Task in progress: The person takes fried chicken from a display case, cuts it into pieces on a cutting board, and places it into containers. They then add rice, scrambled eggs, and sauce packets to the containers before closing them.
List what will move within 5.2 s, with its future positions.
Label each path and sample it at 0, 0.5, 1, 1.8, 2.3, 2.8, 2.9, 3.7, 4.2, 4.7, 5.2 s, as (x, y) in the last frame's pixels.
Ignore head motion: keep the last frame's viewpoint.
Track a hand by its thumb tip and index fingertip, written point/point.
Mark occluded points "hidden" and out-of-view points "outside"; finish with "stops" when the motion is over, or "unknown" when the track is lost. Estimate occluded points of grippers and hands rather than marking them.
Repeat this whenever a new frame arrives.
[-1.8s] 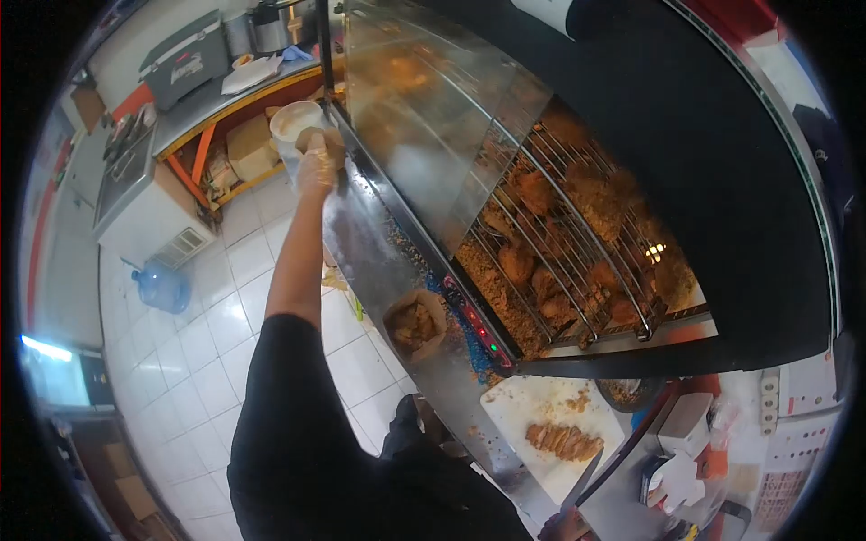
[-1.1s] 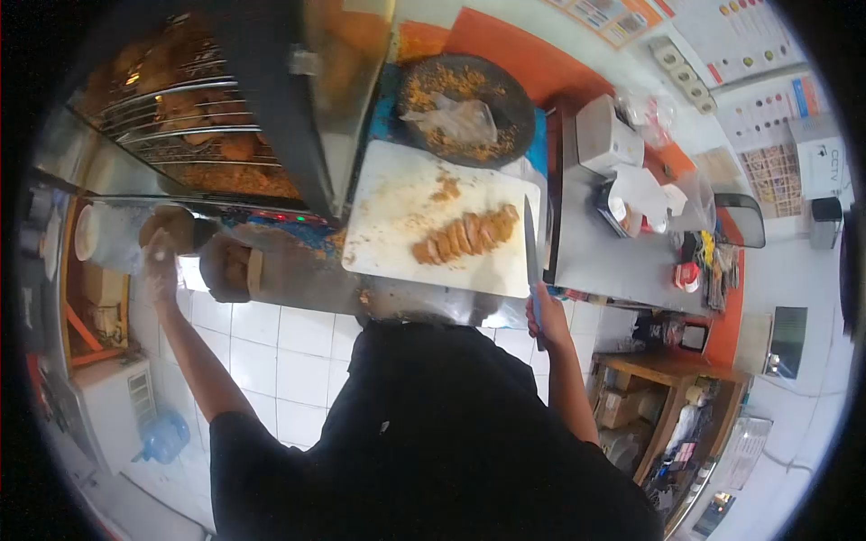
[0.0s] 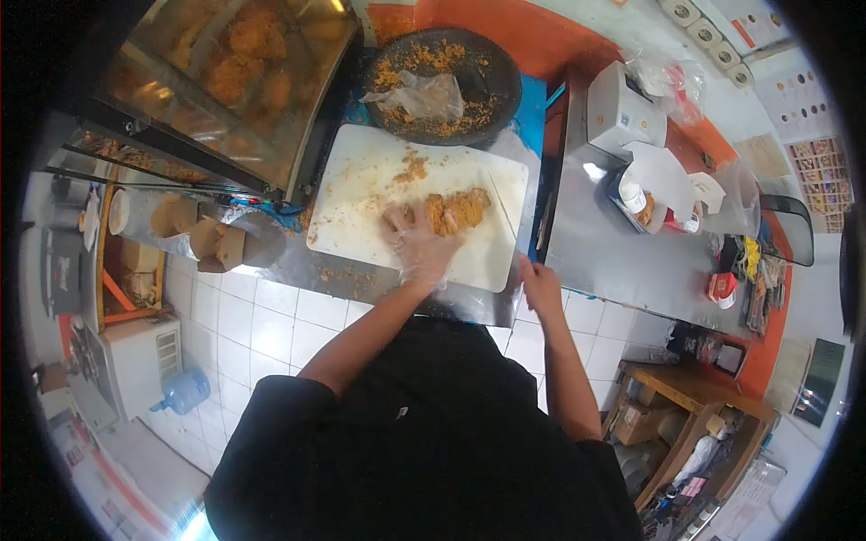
blue kitchen knife: (513, 241) (497, 257) (502, 247) (476, 234) (465, 206) (475, 223) (469, 213) (436, 209) (428, 209) (420, 208) (444, 229)
sliced fried chicken: (447, 212) (445, 205) (436, 198) (435, 204) (436, 211) (440, 213) (436, 211) (429, 202) (425, 202) (423, 197) (429, 215)
left hand: (459, 237)/(416, 202) (445, 225)/(424, 171) (464, 229)/(444, 187) (440, 222)/(398, 163) (428, 201)/(408, 162) (439, 233)/(414, 167) (434, 220)/(407, 164) (389, 190)/(401, 163) (393, 175)/(402, 163) (390, 174)/(400, 158) (392, 197)/(404, 170)
right hand: (521, 256)/(524, 279) (506, 275)/(501, 301) (513, 271)/(514, 297) (490, 257)/(491, 285) (480, 213)/(493, 238) (487, 236)/(494, 258) (487, 231)/(492, 258) (447, 220)/(463, 241) (438, 221)/(455, 242) (430, 224)/(439, 231) (454, 238)/(465, 260)

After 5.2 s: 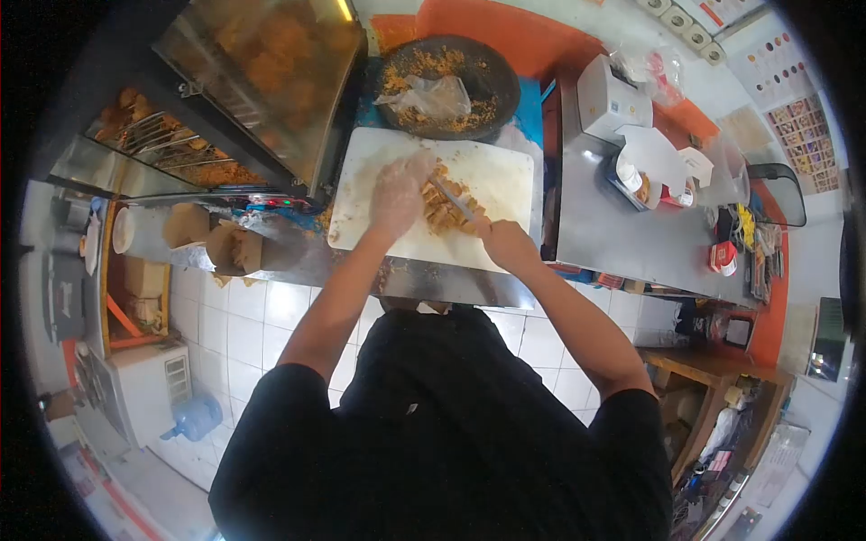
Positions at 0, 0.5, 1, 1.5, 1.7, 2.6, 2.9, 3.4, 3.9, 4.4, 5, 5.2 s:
blue kitchen knife: (467, 212) (488, 232) (478, 231) (494, 227) (511, 232) (487, 257) (444, 233) (434, 220) (475, 226) (501, 228) (542, 264) (559, 271)
sliced fried chicken: (448, 204) (445, 200) (444, 197) (432, 196) (440, 189) (430, 184) (416, 184) (346, 220) (148, 232) (417, 174) (435, 170) (444, 169)
left hand: (414, 188)/(424, 162) (444, 223)/(452, 194) (443, 209)/(452, 180) (443, 215)/(422, 173) (482, 241)/(453, 184) (459, 225)/(453, 195) (393, 200)/(381, 180) (268, 256)/(279, 220) (138, 241)/(143, 224) (164, 232)/(161, 222) (458, 189)/(430, 143) (469, 196)/(458, 158)
right hand: (478, 218)/(488, 241) (500, 239)/(512, 256) (491, 239)/(501, 259) (512, 236)/(516, 261) (522, 243)/(526, 264) (491, 246)/(502, 279) (456, 226)/(472, 264) (449, 214)/(462, 254) (493, 228)/(494, 264) (518, 237)/(513, 269) (556, 276)/(545, 306) (569, 284)/(558, 312)

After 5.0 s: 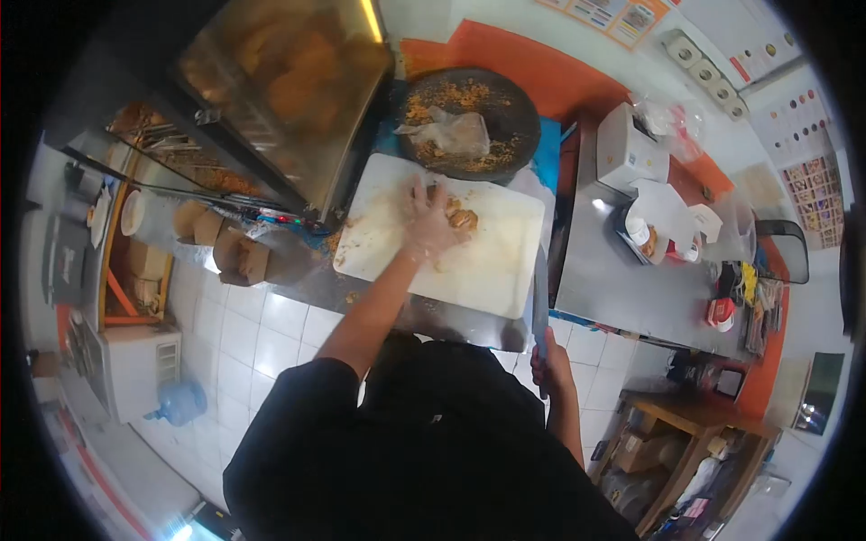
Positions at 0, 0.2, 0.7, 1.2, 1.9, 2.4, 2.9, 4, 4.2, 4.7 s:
blue kitchen knife: (540, 314) (554, 322) (546, 313) (543, 321) (523, 297) (503, 292) (482, 263) (439, 210) (461, 239) (461, 244)
sliced fried chicken: (447, 210) (456, 208) (458, 218) (404, 213) (288, 294) (183, 219) (201, 220) (201, 220) (201, 220) hidden
sliding glass door of the display case: (128, 166) (128, 166) (128, 166) (128, 166) (128, 166) (128, 166) (128, 166) (111, 158) (117, 162) (170, 157)
left hand: (467, 231)/(445, 182) (477, 239)/(470, 199) (478, 230)/(470, 212) (389, 197)/(399, 190) (253, 277)/(262, 261) (154, 212)/(166, 209) (146, 213)/(146, 195) (138, 165)/(133, 169) (148, 164)/(140, 170) (191, 194)/(191, 171)
right hand: (552, 327)/(538, 355) (564, 335)/(549, 361) (557, 323)/(544, 350) (552, 331)/(538, 357) (530, 304)/(520, 334) (506, 300)/(501, 330) (476, 284)/(483, 303) (435, 216)/(450, 199) (460, 239)/(475, 226) (460, 284)/(469, 265)

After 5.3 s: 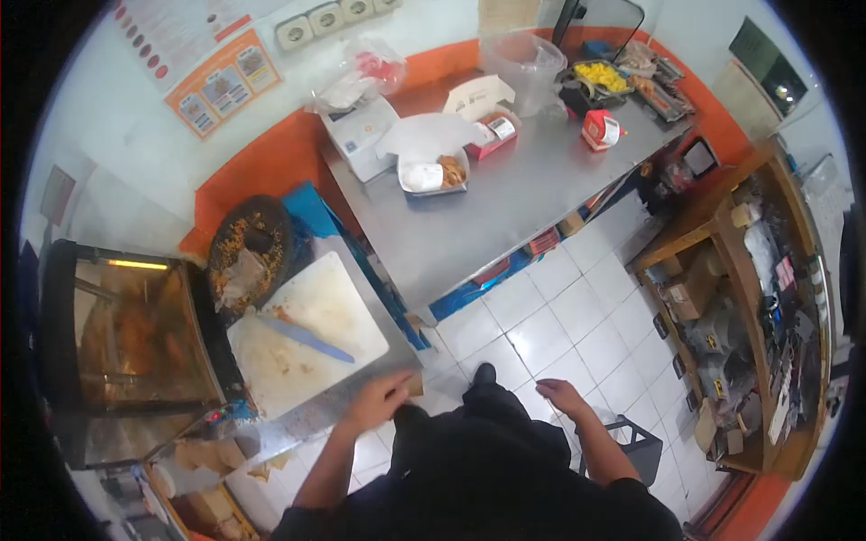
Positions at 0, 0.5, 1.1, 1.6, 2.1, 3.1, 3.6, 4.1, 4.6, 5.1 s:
long white order receipt: (502, 128) (502, 128) (497, 119) (542, 156) (520, 147) stops
small white order receipt: (424, 176) (424, 176) (420, 164) (402, 207) (447, 202) (464, 188) stops
clear packet of green garnish: hidden hidden hidden hidden hidden hidden hidden (507, 52) (516, 40) (486, 122)
orange and dark sauce packet: hidden hidden hidden hidden hidden hidden hidden hidden (633, 62) (638, 45)
left hand: (406, 393)/(409, 375) (457, 218)/(452, 208) (427, 174)/(414, 169) (409, 216)/(391, 206) (444, 198)/(431, 194) (519, 49)/(518, 48) (485, 79)/(482, 77) (521, 51)/(520, 49) (522, 28)/(517, 29) (491, 116)/(475, 121)
right hand: (536, 387)/(538, 384) (609, 309)/(606, 305) (505, 118)/(507, 104) (547, 144)/(546, 137) (532, 133)/(527, 124) (628, 198)/(625, 203) (676, 166)/(673, 169) (639, 64)/(638, 66) (635, 54)/(630, 58) (646, 44)/(642, 44)

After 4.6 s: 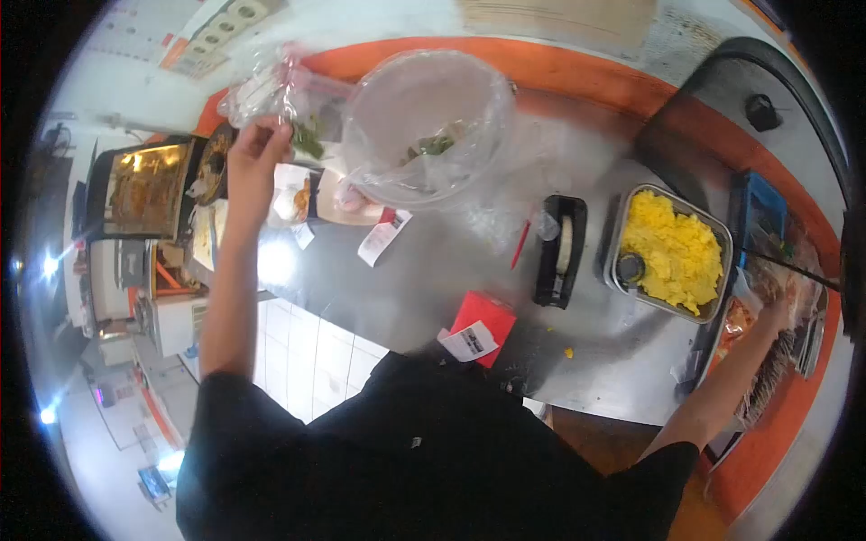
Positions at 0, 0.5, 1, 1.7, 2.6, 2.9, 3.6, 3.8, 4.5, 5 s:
clear packet of green garnish: (306, 138) (355, 190) stops
orange and dark sauce packet: (775, 287) (769, 314) (377, 190) hidden (342, 177) stops
dark brown sauce packet: hidden hidden hidden (773, 379) (595, 381) (347, 283) (297, 187) stops
clear packet of green garnish: hidden hidden hidden hidden hidden hidden hidden hidden (400, 100) (292, 247)
left hand: (286, 131)/(287, 127) (311, 204)/(303, 196) (284, 247)/(283, 234) (291, 293)/(281, 283) (403, 359)/(413, 316) (290, 278)/(300, 268) (243, 238)/(248, 231) (248, 258)/(252, 252) (252, 234)/(255, 224) (274, 246)/(281, 242)
right hand: (791, 282)/(783, 275) (785, 330)/(784, 316) (361, 221)/(357, 218) (780, 379)/(776, 383) (602, 404)/(606, 402) (328, 305)/(330, 298) (450, 121)/(465, 117) (447, 136)/(459, 127) (320, 118)/(331, 111) (305, 276)/(311, 262)

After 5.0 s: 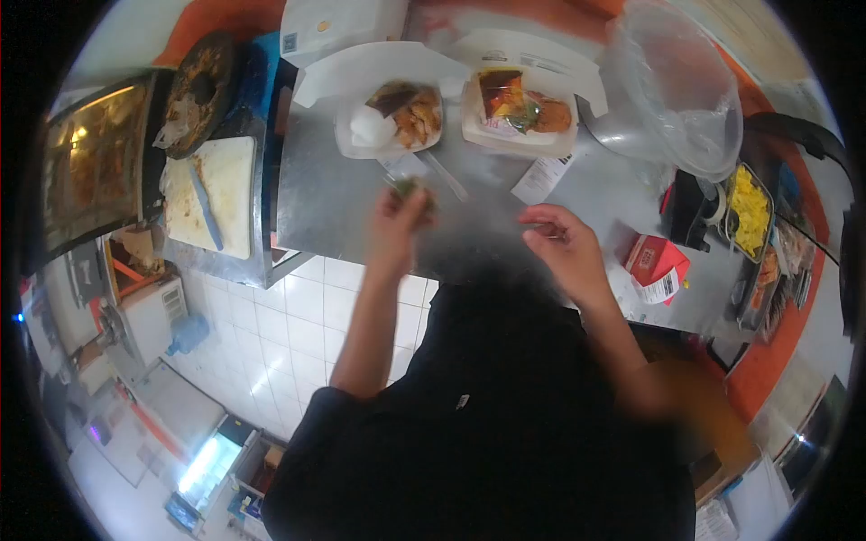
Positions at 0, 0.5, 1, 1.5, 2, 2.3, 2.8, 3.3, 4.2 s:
clear packet of green garnish: (405, 189) (405, 96) (405, 96) (405, 96) (405, 96) (405, 96) (405, 96) (405, 96) hidden
small metal scoop: hidden (735, 224) (761, 227) (728, 211) (752, 235) (751, 230) (421, 110) (630, 151) (783, 238)
portion of scrambled egg: hidden hidden hidden hidden (766, 235) (764, 235) (415, 138) (422, 125) (422, 125)
left hand: (419, 190)/(418, 181) (559, 174)/(551, 147) (734, 267)/(735, 245) (722, 246)/(715, 208) (738, 268)/(728, 237) (683, 285)/(690, 268) (371, 277)/(373, 261) (416, 199)/(422, 181) (493, 132)/(508, 127)
right hand: (528, 236)/(528, 214) (741, 255)/(745, 253) (758, 242)/(758, 242) (730, 230)/(731, 227) (756, 243)/(757, 245) (759, 252)/(758, 255) (442, 137)/(446, 133) (622, 206)/(630, 195) (596, 145)/(602, 116)

